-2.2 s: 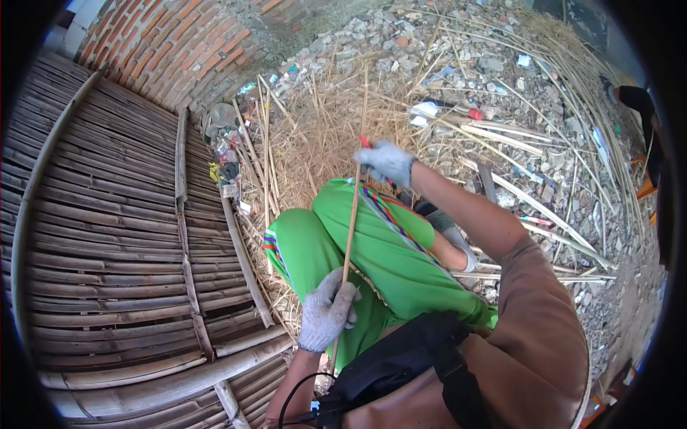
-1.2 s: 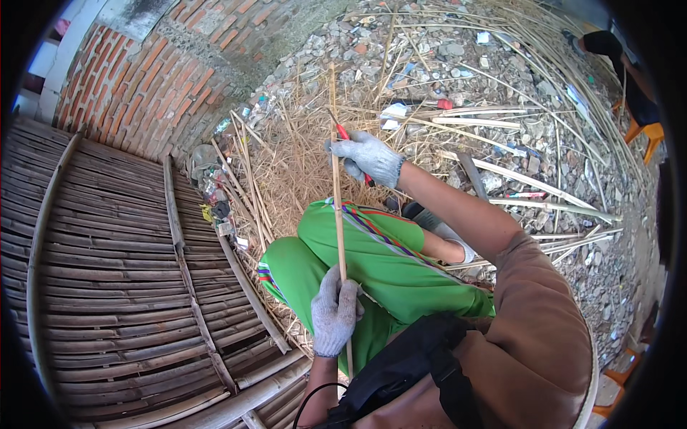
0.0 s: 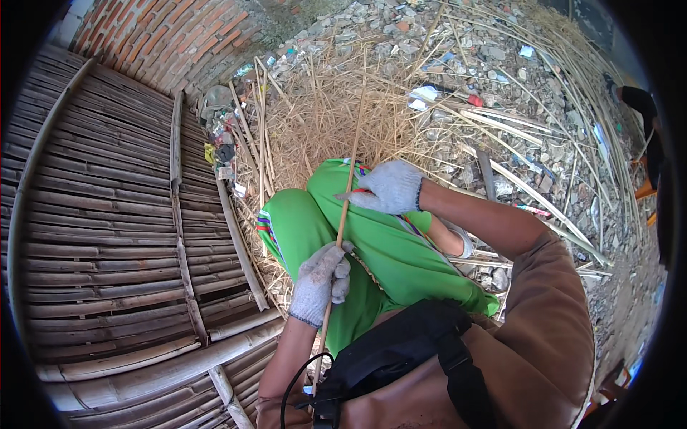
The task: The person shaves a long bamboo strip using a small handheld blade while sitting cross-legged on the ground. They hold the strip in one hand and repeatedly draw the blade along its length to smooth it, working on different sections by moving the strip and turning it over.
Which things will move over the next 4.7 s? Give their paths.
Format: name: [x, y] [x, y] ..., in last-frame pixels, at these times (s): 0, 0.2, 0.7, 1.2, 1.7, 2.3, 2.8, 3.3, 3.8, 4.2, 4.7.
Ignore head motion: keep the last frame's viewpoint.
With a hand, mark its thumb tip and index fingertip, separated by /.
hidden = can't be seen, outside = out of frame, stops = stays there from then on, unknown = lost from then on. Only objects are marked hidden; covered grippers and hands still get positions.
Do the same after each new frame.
long thin bamboo strip: [341, 227] [341, 229] [343, 226] [342, 220] [339, 221] [342, 227] [337, 252] [340, 218] [340, 222] [342, 223] [346, 220]
small red-handled knife: [357, 193] [356, 191] [368, 173] [366, 159] [364, 155] [366, 142] [406, 98] [360, 169] [356, 187] [396, 126] [364, 189]
left hand: [338, 248]/[349, 248] [341, 248]/[350, 248] [341, 255]/[349, 254] [336, 260]/[346, 262] [334, 266]/[340, 265] [334, 281]/[342, 281] [325, 313]/[331, 311] [338, 238]/[348, 240] [342, 242]/[349, 242] [341, 256]/[347, 257] [344, 248]/[350, 240]
right hand: [350, 201]/[379, 199] [351, 199]/[375, 197] [362, 182]/[383, 180] [358, 166]/[373, 166] [355, 164]/[371, 161] [357, 153]/[369, 153] [393, 99]/[410, 105] [350, 176]/[375, 177] [347, 193]/[370, 187] [383, 136]/[400, 139] [355, 197]/[376, 195]

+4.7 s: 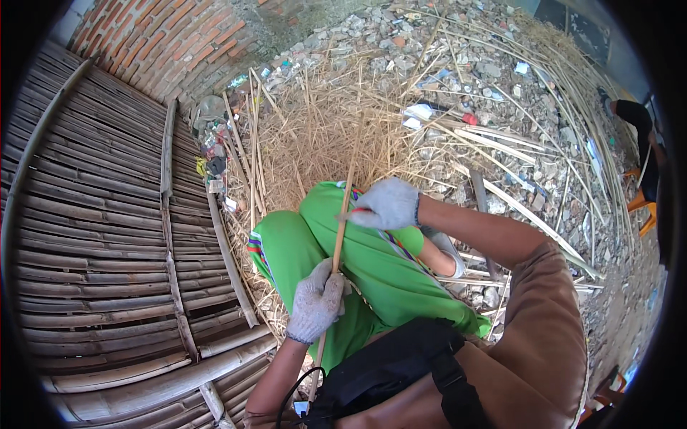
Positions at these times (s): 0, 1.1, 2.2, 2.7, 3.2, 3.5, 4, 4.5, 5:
long thin bamboo strip: [339, 245] [339, 240] [337, 237] [336, 234] [339, 233] [339, 220] [341, 236] [335, 250] [334, 248]
small red-handled knife: [357, 212] [360, 196] [365, 171] [374, 124] [385, 141] [359, 184] [370, 164] [366, 158] [391, 112]
left hand: [337, 274]/[343, 264] [333, 273]/[344, 281] [329, 281]/[341, 289] [324, 292]/[336, 299] [330, 267]/[338, 260] [334, 248]/[341, 243] [334, 268]/[340, 261] [328, 293]/[331, 284] [324, 300]/[328, 292]
right hand: [348, 221]/[369, 218] [347, 205]/[372, 203] [355, 177]/[378, 179] [365, 126]/[382, 135] [374, 146]/[381, 150] [348, 192]/[370, 193] [356, 174]/[379, 178] [356, 166]/[372, 170] [378, 116]/[394, 126]

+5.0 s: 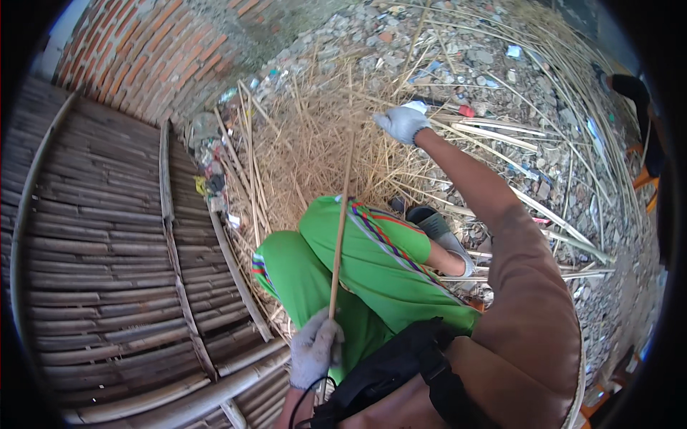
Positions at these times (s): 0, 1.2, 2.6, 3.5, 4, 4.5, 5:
long thin bamboo strip: [337, 266] [339, 256] [336, 272] [341, 262] [347, 251] [347, 252] [342, 250]
small red-handled knife: [383, 116] [354, 213] [362, 140] [356, 147] [359, 147] [357, 173] [360, 217]
left hand: [331, 319]/[335, 309] [338, 285]/[341, 275] [335, 337]/[330, 323] [337, 313]/[340, 302] [342, 293]/[346, 281] [346, 282]/[347, 269] [337, 274]/[348, 269]
right hand: [370, 122]/[388, 130] [344, 226]/[367, 217] [354, 145]/[373, 148] [337, 155]/[355, 165] [346, 154]/[356, 167] [347, 181]/[361, 186] [351, 226]/[378, 225]

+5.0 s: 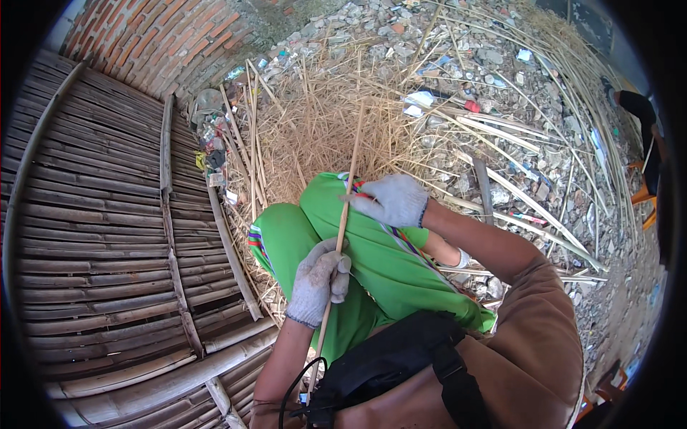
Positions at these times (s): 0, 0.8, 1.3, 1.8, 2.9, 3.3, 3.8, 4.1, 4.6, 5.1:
long thin bamboo strip: [342, 225] [343, 221] [337, 238] [336, 241] [324, 311] [320, 330] [321, 250] [323, 251] [323, 253] [316, 268]
small red-handled knife: [362, 195] [356, 217] [353, 206] [353, 202] [351, 192] [382, 119] [340, 188] stops
left hand: [335, 249]/[346, 246] [339, 239]/[351, 245] [336, 259]/[346, 268] [335, 260]/[345, 270] [316, 364]/[328, 367] [312, 376]/[325, 375] [322, 252]/[332, 262] [324, 255]/[333, 265] [325, 254]/[335, 264] [314, 286]/[323, 296]
right hand: [352, 202]/[379, 205] [345, 228]/[381, 218] [341, 217]/[372, 212] [341, 210]/[370, 207] [338, 202]/[371, 200] [362, 126]/[384, 130] [327, 199]/[356, 193] stops

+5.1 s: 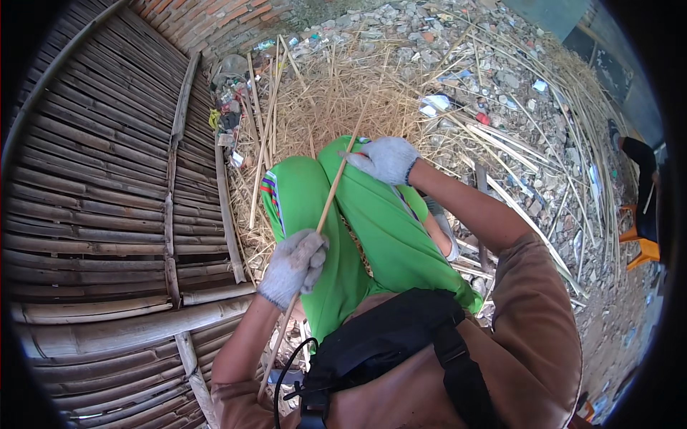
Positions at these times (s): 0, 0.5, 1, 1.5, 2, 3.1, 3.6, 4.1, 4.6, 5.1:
long thin bamboo strip: [323, 218] [310, 253] [305, 284] [309, 312] [327, 217] [322, 219] [308, 263] [304, 301] [317, 249] [320, 236]
small red-handled knife: [359, 154] [357, 154] [357, 151] [376, 120] [362, 150] [358, 155] [358, 154] [367, 124] [357, 151] [357, 156]
left hand: [318, 234]/[324, 247] [299, 295]/[307, 302] [295, 333]/[303, 339] [295, 372]/[299, 373] [327, 227]/[332, 242] [324, 227]/[326, 238] [300, 296]/[303, 303] [295, 348]/[300, 360] [318, 267]/[321, 279] [316, 253]/[321, 264]
right hand: [345, 160]/[370, 167] [345, 159]/[366, 164] [345, 159]/[366, 160] [364, 127]/[382, 133] [350, 156]/[367, 160] [348, 161]/[369, 164] [347, 161]/[360, 161] [358, 129]/[377, 135] [347, 157]/[371, 160] [344, 161]/[373, 167]

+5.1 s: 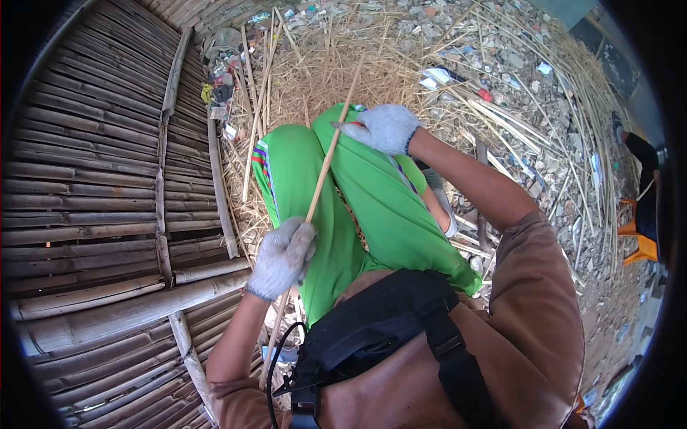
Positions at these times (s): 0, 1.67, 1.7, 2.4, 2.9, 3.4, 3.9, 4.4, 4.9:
long thin bamboo strip: [312, 208] [309, 216] [308, 219] [306, 252] [312, 187] [311, 215] [297, 251] [303, 253] [320, 205]
small red-handled knife: [353, 124] [354, 116] [355, 117] [386, 64] [348, 125] [356, 113] [359, 98] [381, 73] [353, 130]
left hand: [309, 226]/[313, 238] [306, 233]/[314, 240] [303, 240]/[312, 246] [293, 304]/[301, 297] [314, 196]/[322, 199] [306, 236]/[315, 237] [289, 294]/[295, 288] [292, 305]/[299, 296] [315, 229]/[322, 218]
right hand: [339, 129]/[370, 136] [340, 123]/[362, 129] [341, 122]/[361, 127] [371, 71]/[389, 79] [336, 133]/[366, 136] [343, 120]/[362, 123] [345, 104]/[364, 109] [367, 73]/[380, 83] [342, 136]/[369, 139]

